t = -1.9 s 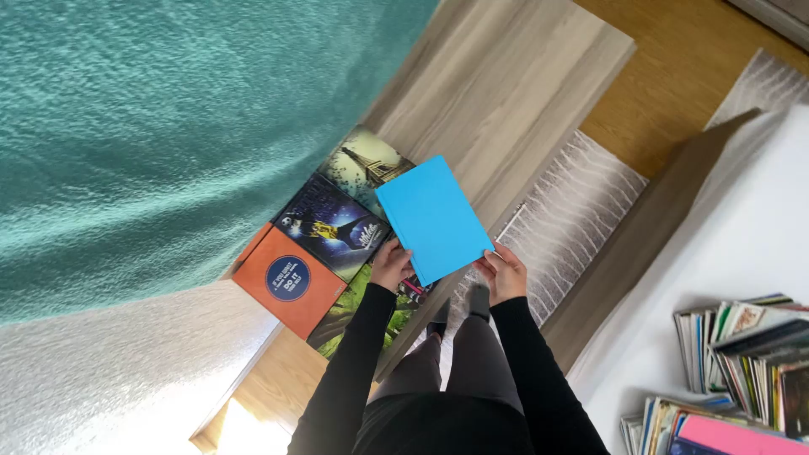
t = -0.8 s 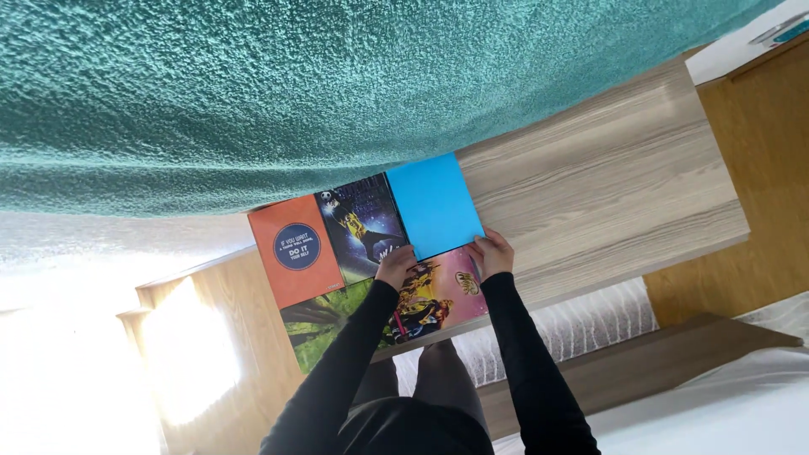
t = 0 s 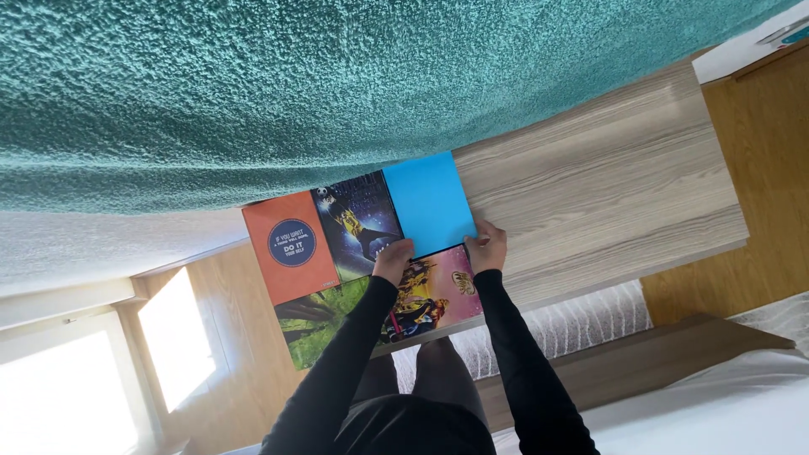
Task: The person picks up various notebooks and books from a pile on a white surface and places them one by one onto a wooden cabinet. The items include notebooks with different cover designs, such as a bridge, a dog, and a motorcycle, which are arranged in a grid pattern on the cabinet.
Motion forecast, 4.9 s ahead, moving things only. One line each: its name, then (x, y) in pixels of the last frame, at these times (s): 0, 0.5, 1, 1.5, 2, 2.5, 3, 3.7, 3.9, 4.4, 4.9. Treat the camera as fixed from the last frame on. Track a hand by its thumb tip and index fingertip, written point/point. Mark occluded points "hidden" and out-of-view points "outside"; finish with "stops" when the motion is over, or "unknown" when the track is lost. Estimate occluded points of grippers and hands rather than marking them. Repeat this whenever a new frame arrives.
plain blue notebook: (430, 203) (468, 217) stops
left hand: (411, 251)/(412, 244) (430, 255)/(437, 248) (472, 299)/(480, 296) (525, 413)/(530, 414) outside outside outside outside outside outside (474, 448)/(494, 437)
right hand: (468, 236)/(478, 219) (497, 264)/(498, 261) (519, 343)/(519, 338) outside outside outside outside outside outside outside outside

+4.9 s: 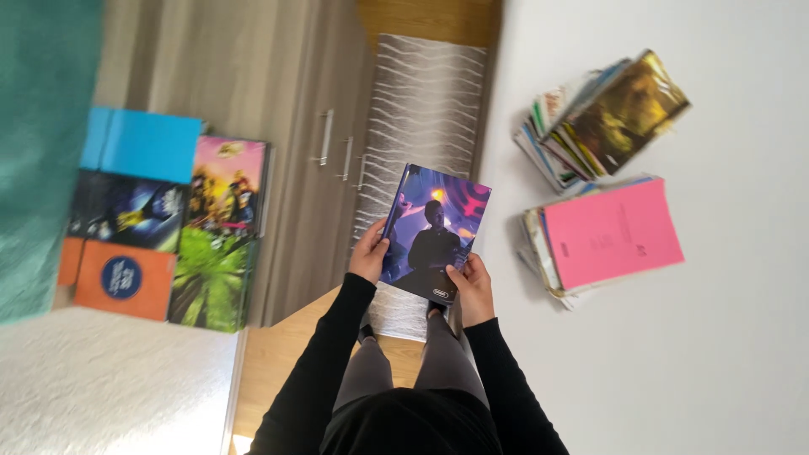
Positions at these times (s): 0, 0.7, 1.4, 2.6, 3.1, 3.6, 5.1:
purple notebook with a silhouette: (434, 233) (266, 280) (231, 277) (200, 287) stops
left hand: (387, 242)/(386, 219) (261, 290)/(256, 274) (226, 313)/(220, 306) (207, 303)/(208, 298) (269, 257)/(275, 253) (399, 224)/(405, 222) (556, 136)/(556, 127)
right hand: (450, 267)/(454, 252) (320, 290)/(316, 279) (289, 287)/(295, 274) (295, 277)/(294, 271) (330, 263)/(329, 257) (454, 240)/(453, 234) (601, 180)/(612, 175)

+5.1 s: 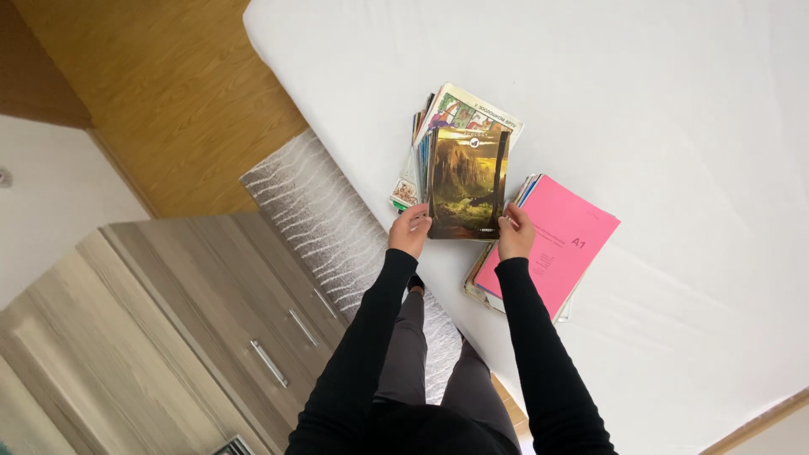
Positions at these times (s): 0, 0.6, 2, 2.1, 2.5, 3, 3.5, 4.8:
golden landscape notebook: (466, 183) (468, 203) (322, 333) (300, 347) (233, 396) (154, 452) outside outside
left hand: (429, 219)/(425, 206) (435, 222)/(431, 213) (334, 327)/(328, 318) (321, 338)/(315, 330) (275, 377)/(265, 372) (228, 422)/(221, 418) (201, 440)/(200, 433) (201, 433)/(202, 423)
right hand: (502, 218)/(510, 204) (500, 233)/(504, 225) (384, 315)/(379, 300) (365, 323)/(360, 307) (299, 361)/(294, 346) (236, 396)/(232, 386) (189, 409)/(180, 397) (167, 390)/(159, 384)

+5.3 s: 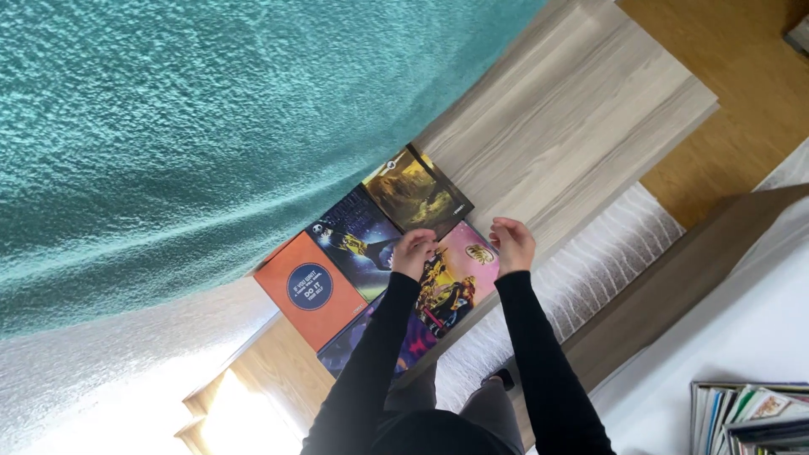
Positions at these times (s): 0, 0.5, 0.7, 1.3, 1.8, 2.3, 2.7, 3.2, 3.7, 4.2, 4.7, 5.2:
worn red notebook: outside outside outside outside outside outside outside (719, 437) (589, 333) (477, 291) (452, 276) (453, 275)
left hand: (428, 242)/(430, 234) (537, 283)/(542, 282) (581, 317)/(586, 317) (688, 421)/(690, 425) (714, 440)/(714, 420) (710, 444)/(709, 423) (685, 427)/(687, 414) (627, 391)/(629, 378) (509, 314)/(506, 295) (416, 283)/(412, 278) (400, 274)/(398, 271) (390, 277)/(398, 269)
right hand: (499, 224)/(497, 221) (596, 325)/(595, 318) (638, 373)/(639, 367) outside outside outside outside outside/(684, 445) (587, 362)/(587, 350) (488, 314)/(490, 305) (464, 299)/(466, 292) (461, 300)/(468, 298)

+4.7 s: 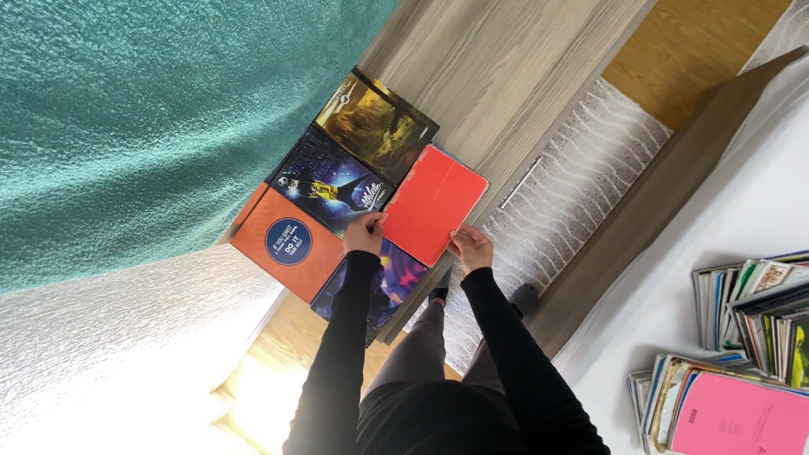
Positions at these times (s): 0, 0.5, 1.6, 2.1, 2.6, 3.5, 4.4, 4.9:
worn red notebook: (432, 205) (432, 203) (435, 221) stops
mountain and rainbow notebook: (800, 354) (800, 354) (800, 354) (800, 354) (800, 354) (752, 319) (745, 307) (656, 262)
left hand: (384, 218)/(382, 216) (375, 222)/(380, 213) (498, 213)/(501, 210) (650, 272)/(653, 271) (727, 317)/(725, 314) (699, 308)/(694, 294) (684, 289)/(680, 280) (599, 250)/(598, 239)
right hand: (454, 233)/(456, 226) (451, 235)/(458, 231) (560, 238)/(561, 235) (680, 301)/(681, 299) (743, 367)/(745, 362) (711, 354)/(713, 347) (743, 350)/(751, 337) (671, 306)/(680, 292)

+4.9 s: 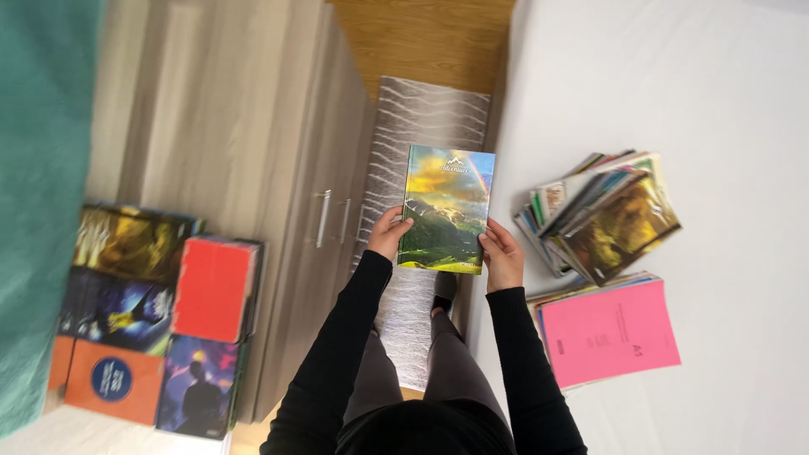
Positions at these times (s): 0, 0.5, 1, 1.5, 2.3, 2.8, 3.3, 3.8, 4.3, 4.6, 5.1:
mountain and rainbow notebook: (446, 209) (324, 218) (225, 256) (175, 287) (141, 294) (130, 295) (114, 307) stops
left hand: (410, 220)/(409, 209) (319, 237)/(315, 227) (255, 277)/(248, 273) (218, 308)/(218, 302) (187, 314)/(187, 316) (177, 316)/(176, 316) (182, 285)/(180, 280) (276, 237)/(279, 233) (412, 225)/(416, 221) (488, 219)/(491, 218) (522, 213)/(521, 204)
right hand: (482, 238)/(488, 220) (388, 249)/(387, 238) (303, 252)/(299, 243) (253, 257)/(248, 250) (232, 256)/(227, 248) (226, 260)/(220, 252) (241, 243)/(236, 239) (329, 229)/(326, 222) (471, 246)/(471, 237) (547, 253)/(550, 248) (578, 262)/(587, 253)

